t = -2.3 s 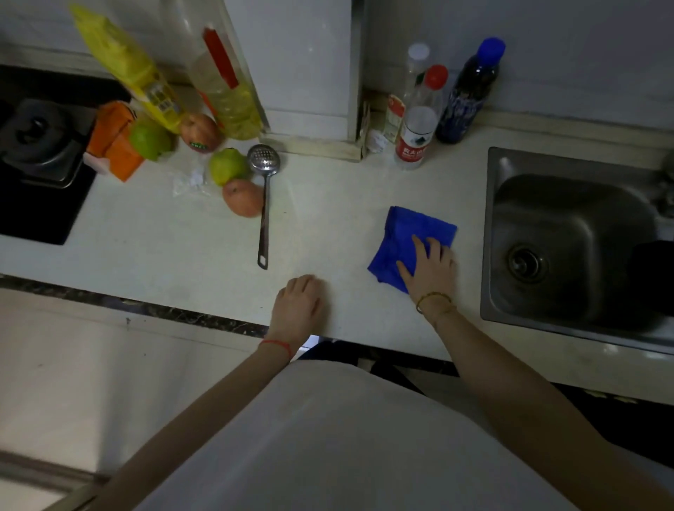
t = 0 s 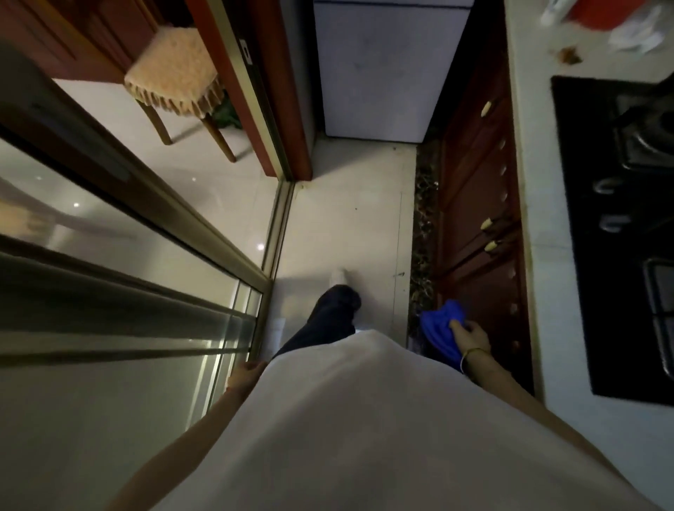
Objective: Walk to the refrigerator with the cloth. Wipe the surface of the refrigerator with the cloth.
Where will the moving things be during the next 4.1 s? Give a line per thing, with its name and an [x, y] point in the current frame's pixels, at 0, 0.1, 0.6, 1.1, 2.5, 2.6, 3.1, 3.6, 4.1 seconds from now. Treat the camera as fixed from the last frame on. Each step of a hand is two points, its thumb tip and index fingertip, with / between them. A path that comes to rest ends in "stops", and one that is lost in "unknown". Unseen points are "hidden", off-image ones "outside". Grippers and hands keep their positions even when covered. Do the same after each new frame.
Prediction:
blue cleaning cloth: [442, 328] [437, 297] [436, 185] [440, 58] outside outside outside outside outside
right hand: [450, 323]/[458, 325] [444, 292]/[452, 296] [441, 176]/[451, 187] [441, 41]/[455, 54] outside outside outside outside outside

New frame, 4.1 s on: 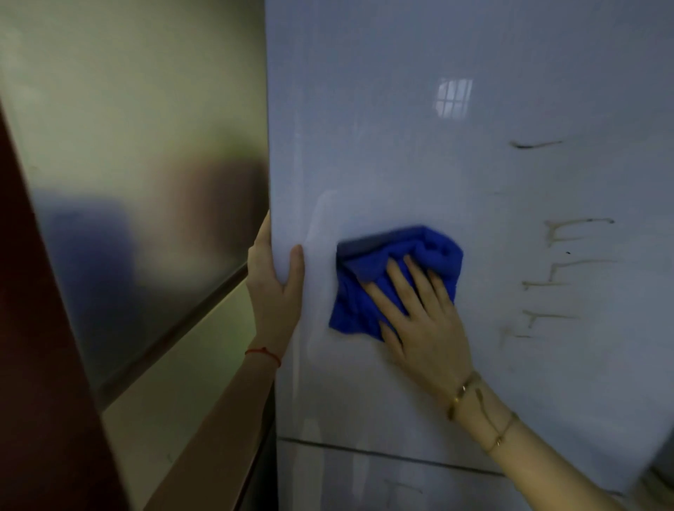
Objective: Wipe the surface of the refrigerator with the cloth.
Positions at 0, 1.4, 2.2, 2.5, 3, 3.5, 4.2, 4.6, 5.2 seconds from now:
blue cleaning cloth: [394, 278] [406, 283] [442, 166] [545, 127] [448, 177] [452, 183] [425, 286] [533, 219] [488, 343]
left hand: [295, 245]/[268, 215] [296, 245]/[270, 213] [319, 212]/[261, 176] [317, 212]/[258, 177] [318, 214]/[258, 177] [317, 220]/[260, 182] [347, 231]/[298, 190] [352, 234]/[307, 194] [348, 238]/[308, 200]
right hand: [384, 309]/[373, 271] [405, 291]/[390, 253] [418, 188]/[427, 133] [523, 137]/[553, 74] [434, 184]/[447, 132] [436, 193]/[451, 141] [413, 304]/[409, 259] [501, 240]/[524, 189] [475, 365]/[474, 324]

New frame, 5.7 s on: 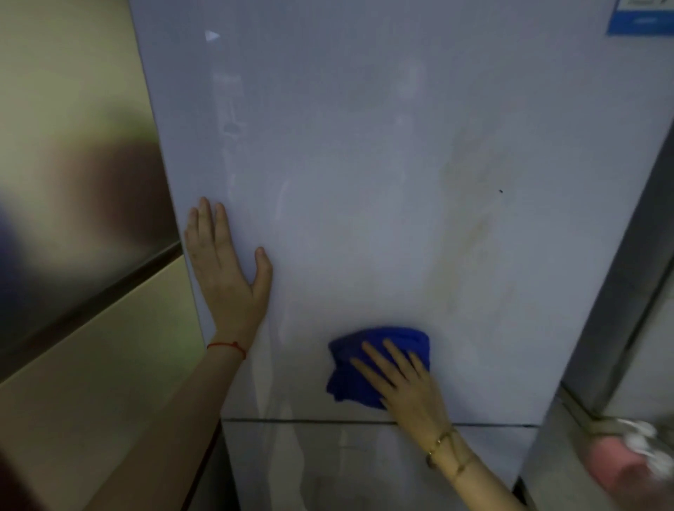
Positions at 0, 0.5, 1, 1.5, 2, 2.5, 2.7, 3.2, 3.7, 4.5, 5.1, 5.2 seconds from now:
blue cleaning cloth: [376, 363] [410, 293] [383, 269] [335, 321] [337, 317] [358, 274] [413, 131] [475, 216] [401, 405] [333, 487] [332, 452] [318, 472]
left hand: [252, 244]/[211, 208] [253, 244]/[211, 209] [253, 243]/[213, 209] [230, 244]/[186, 209] [229, 245]/[188, 211] [230, 246]/[194, 210] [253, 249]/[219, 213] [283, 281]/[250, 248] [270, 381]/[247, 356] [250, 491]/[230, 474] stops
right hand: [378, 380]/[357, 349] [403, 306]/[400, 270] [379, 280]/[369, 240] [351, 338]/[318, 301] [355, 331]/[321, 298] [362, 289]/[343, 247] [402, 142]/[421, 90] [465, 230]/[479, 188] [403, 407]/[387, 391] [331, 484]/[323, 472] [323, 456]/[329, 439] [305, 480]/[307, 462]

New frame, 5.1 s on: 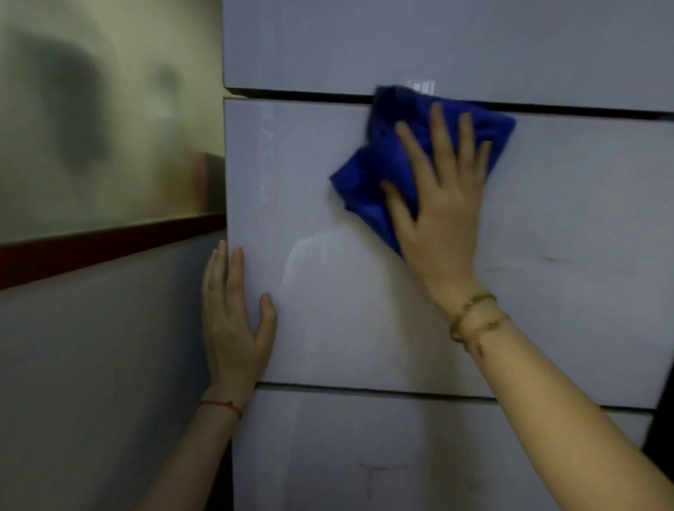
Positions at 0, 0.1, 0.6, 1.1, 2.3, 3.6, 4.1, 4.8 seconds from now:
blue cleaning cloth: [415, 161] [385, 213] [468, 208] [488, 217] [385, 301] [500, 263] [403, 364] [381, 491]
left hand: [260, 290]/[228, 251] [266, 289]/[233, 249] [291, 268]/[260, 227] [292, 270]/[261, 229] [285, 278]/[262, 234] [285, 277]/[262, 233] [282, 393]/[261, 351] [275, 469]/[250, 438]
right hand: [398, 173]/[412, 125] [360, 237]/[367, 190] [439, 232]/[463, 184] [458, 239]/[487, 192] [375, 331]/[373, 289] [484, 272]/[506, 235] [414, 371]/[397, 343] [378, 497]/[369, 471]

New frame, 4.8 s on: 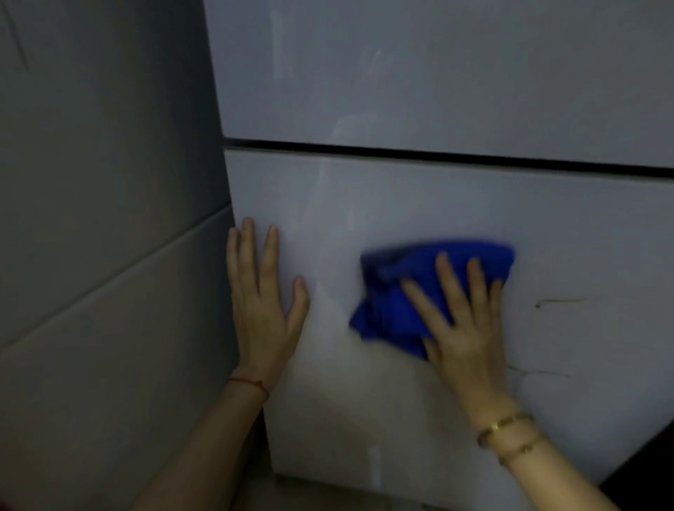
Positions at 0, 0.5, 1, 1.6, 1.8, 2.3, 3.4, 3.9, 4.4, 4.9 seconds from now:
blue cleaning cloth: [425, 295] [417, 311] [445, 348] [463, 311] [382, 284] [412, 247] [525, 254] [578, 265] [629, 290] [586, 358]
left hand: [295, 269]/[262, 227] [297, 287]/[258, 251] [298, 288]/[260, 252] [300, 289]/[261, 250] [300, 292]/[261, 253] [299, 291]/[260, 250] [343, 286]/[312, 243] [349, 286]/[320, 245] stops
right hand: [419, 305]/[411, 270] [410, 320]/[405, 287] [451, 360]/[436, 333] [468, 320]/[453, 290] [379, 307]/[369, 275] [389, 271]/[396, 232] [511, 271]/[522, 229] [543, 282]/[581, 243] [589, 309]/[631, 268] [570, 382]/[587, 341]

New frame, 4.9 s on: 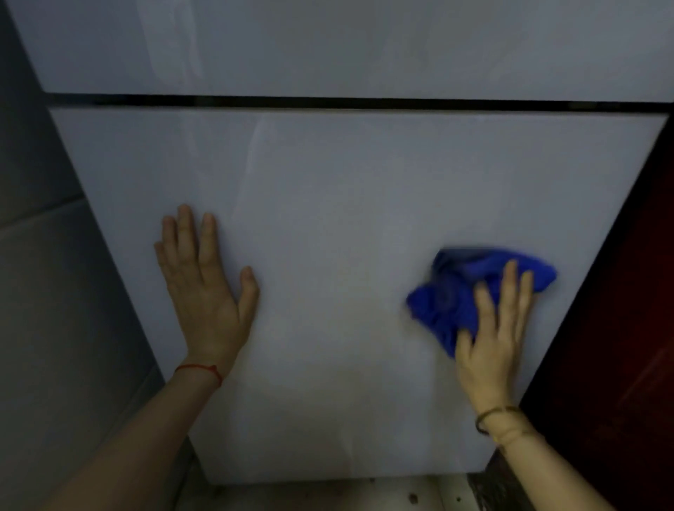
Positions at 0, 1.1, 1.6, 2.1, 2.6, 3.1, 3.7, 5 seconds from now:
blue cleaning cloth: [473, 293] [347, 359] [376, 369] [436, 368] [444, 342] [361, 386] [328, 349] [396, 394]
left hand: [241, 258]/[197, 214] [202, 326]/[155, 293] [227, 341]/[180, 308] [266, 331]/[225, 296] [266, 329]/[224, 295] [240, 332]/[196, 298] [214, 335]/[172, 303] [237, 380]/[236, 355]
right hand: [464, 319]/[470, 277] [358, 362]/[334, 344] [393, 383]/[367, 358] [446, 388]/[440, 351] [454, 360]/[447, 325] [387, 386]/[351, 376] [343, 354]/[317, 340] [421, 396]/[409, 351]

